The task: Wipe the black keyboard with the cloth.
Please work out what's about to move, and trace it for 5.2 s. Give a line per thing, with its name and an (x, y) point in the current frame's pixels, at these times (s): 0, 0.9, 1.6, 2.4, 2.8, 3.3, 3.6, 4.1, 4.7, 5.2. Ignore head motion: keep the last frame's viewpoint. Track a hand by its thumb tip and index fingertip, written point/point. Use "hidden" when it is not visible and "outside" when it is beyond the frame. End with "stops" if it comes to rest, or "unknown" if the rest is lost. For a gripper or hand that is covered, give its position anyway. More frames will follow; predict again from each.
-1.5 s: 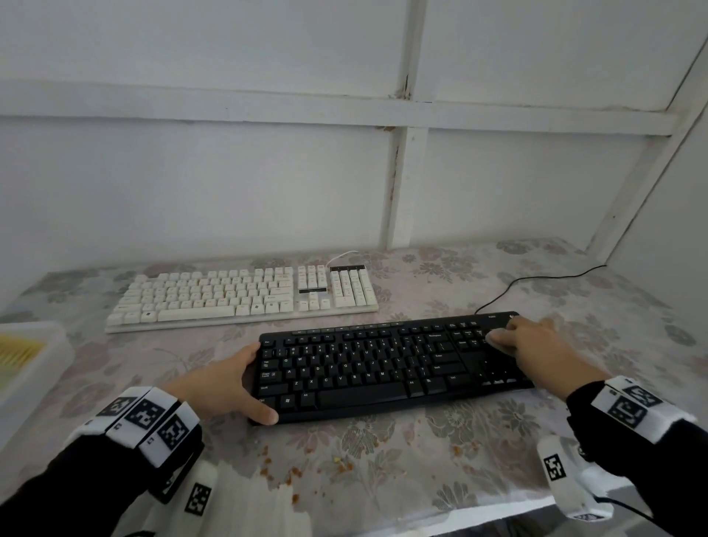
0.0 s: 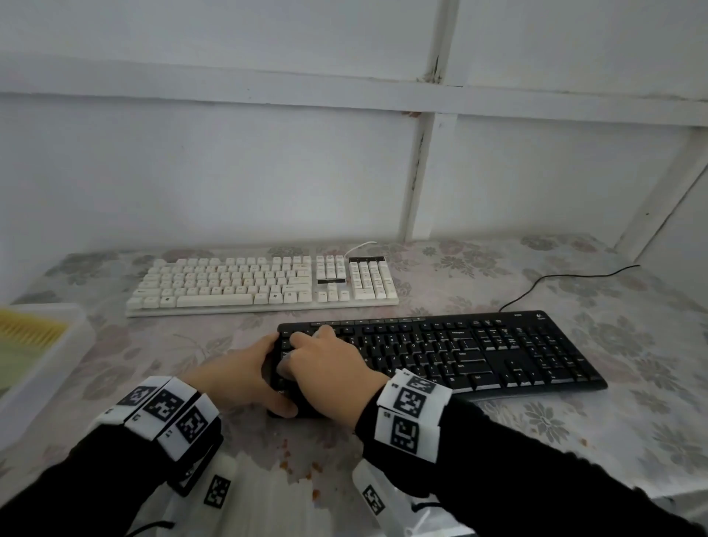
grey cloth: (284, 368) (330, 353) (375, 360) (305, 368) (401, 359) (421, 360) (483, 357) (387, 365) (469, 350) (456, 362)
right hand: (294, 369)/(290, 369) (347, 351)/(337, 357) (406, 358)/(395, 370) (323, 368)/(316, 372) (418, 352)/(422, 361) (461, 374)/(430, 371) (517, 363)/(500, 374) (422, 366)/(398, 375) (488, 348)/(478, 361) (475, 363)/(464, 365)

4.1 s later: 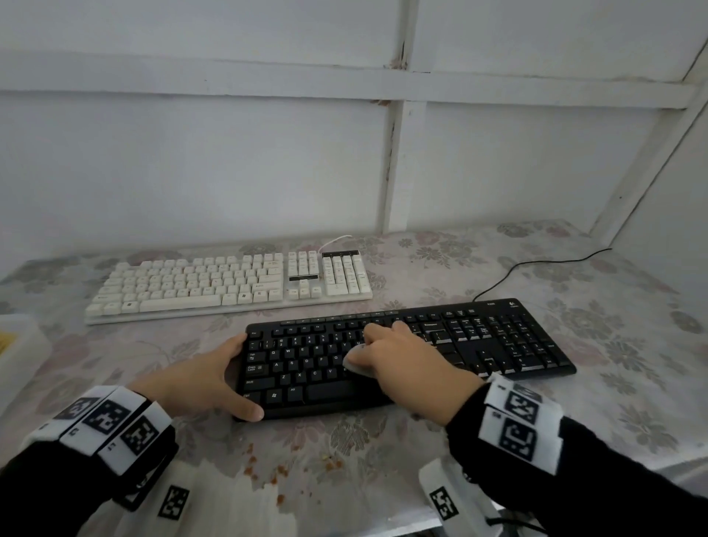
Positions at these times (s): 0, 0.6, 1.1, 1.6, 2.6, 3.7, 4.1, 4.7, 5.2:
grey cloth: (356, 362) (440, 342) (428, 355) (507, 337) (536, 338) (555, 335) (535, 336) (308, 374) (282, 382)
right hand: (392, 361)/(368, 371) (458, 339)/(448, 352) (446, 354)/(435, 357) (531, 336)/(511, 346) (548, 337)/(526, 341) (552, 329)/(537, 337) (539, 335)/(520, 332) (288, 367)/(286, 374) (302, 372)/(295, 383)

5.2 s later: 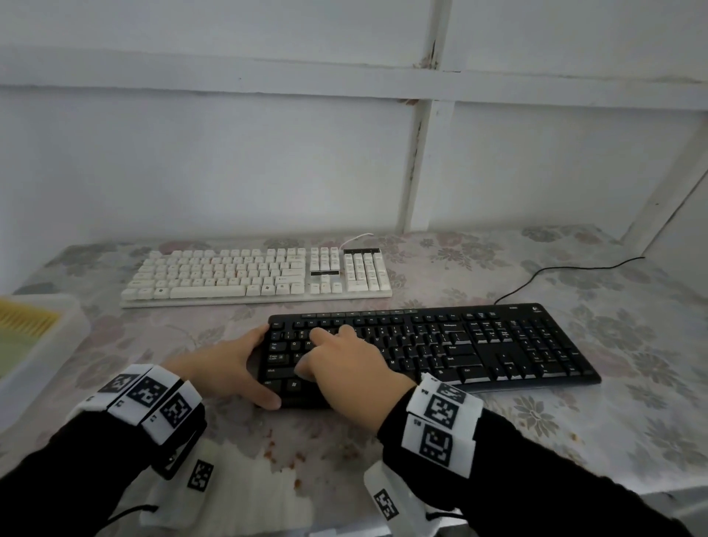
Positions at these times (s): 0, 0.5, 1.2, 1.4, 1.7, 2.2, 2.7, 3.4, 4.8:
grey cloth: (302, 372) (393, 363) (371, 369) (400, 367) (286, 376) (418, 365) (400, 363) (402, 368) (534, 360)
right hand: (322, 363)/(314, 373) (395, 350)/(405, 366) (394, 361)/(381, 379) (393, 351)/(392, 362) (304, 367)/(291, 382) (429, 363)/(424, 370) (410, 365)/(400, 365) (390, 365)/(396, 373) (545, 357)/(538, 363)

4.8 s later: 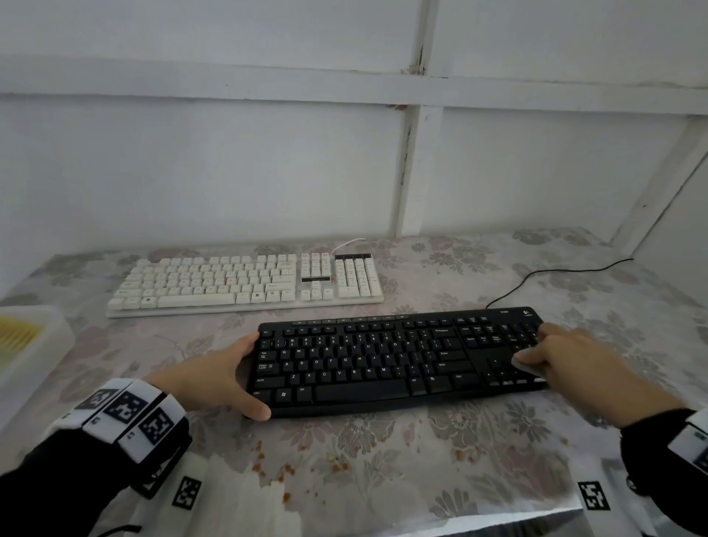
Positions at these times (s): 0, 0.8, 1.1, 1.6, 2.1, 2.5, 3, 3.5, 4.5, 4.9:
grey cloth: (525, 364) (559, 358) (549, 361) (555, 362) (467, 348) (258, 399) (308, 391) (317, 385) (435, 365) (452, 380)
right hand: (536, 361)/(530, 367) (551, 354)/(544, 360) (540, 359)/(527, 360) (549, 359)/(540, 360) (453, 338)/(459, 357) (269, 391)/(256, 400) (329, 387)/(314, 404) (329, 385)/(322, 399) (427, 357)/(438, 365) (444, 375)/(455, 382)

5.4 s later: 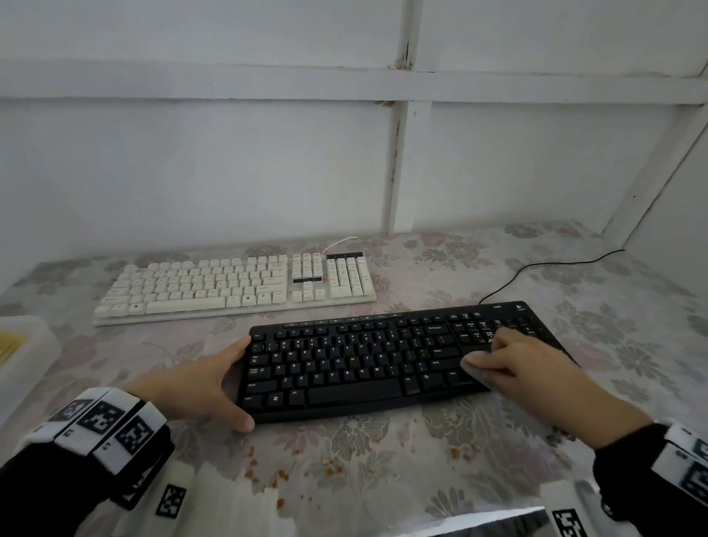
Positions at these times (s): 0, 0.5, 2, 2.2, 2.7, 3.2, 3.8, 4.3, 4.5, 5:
grey cloth: (476, 368) (524, 368) (484, 370) (534, 361) (566, 379) (364, 364) (282, 411) (286, 440) (340, 421) (510, 396)
left hand: (254, 436)/(255, 337) (254, 436)/(257, 337) (254, 435)/(255, 337) (253, 437)/(256, 337) (253, 438)/(255, 338) (256, 427)/(232, 333) (248, 424)/(218, 322) (253, 427)/(270, 335) (257, 434)/(271, 333) (261, 435)/(264, 329)
right hand: (467, 365)/(475, 375) (513, 361)/(525, 386) (482, 373)/(467, 361) (534, 365)/(519, 347) (554, 346)/(544, 332) (315, 329)/(305, 324) (238, 399)/(217, 405) (272, 418)/(248, 375) (339, 416)/(301, 365) (502, 389)/(459, 340)

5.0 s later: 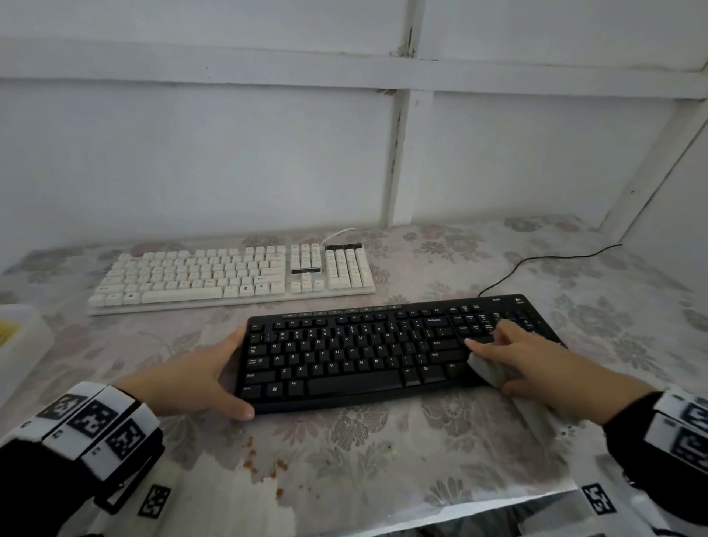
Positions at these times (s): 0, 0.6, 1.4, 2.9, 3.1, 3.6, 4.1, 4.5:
grey cloth: (509, 387) (606, 370) (489, 360) outside outside outside outside outside
pale green brush with yellow bristles: (6, 331) (6, 331) (6, 331) (6, 331) (9, 338) (11, 335) outside outside
left hand: (260, 425)/(262, 320) (257, 424)/(271, 323) (314, 372)/(308, 312) outside outside outside outside outside
right hand: (501, 381)/(459, 332) (590, 350)/(577, 331) (470, 319)/(445, 307) outside outside outside outside outside

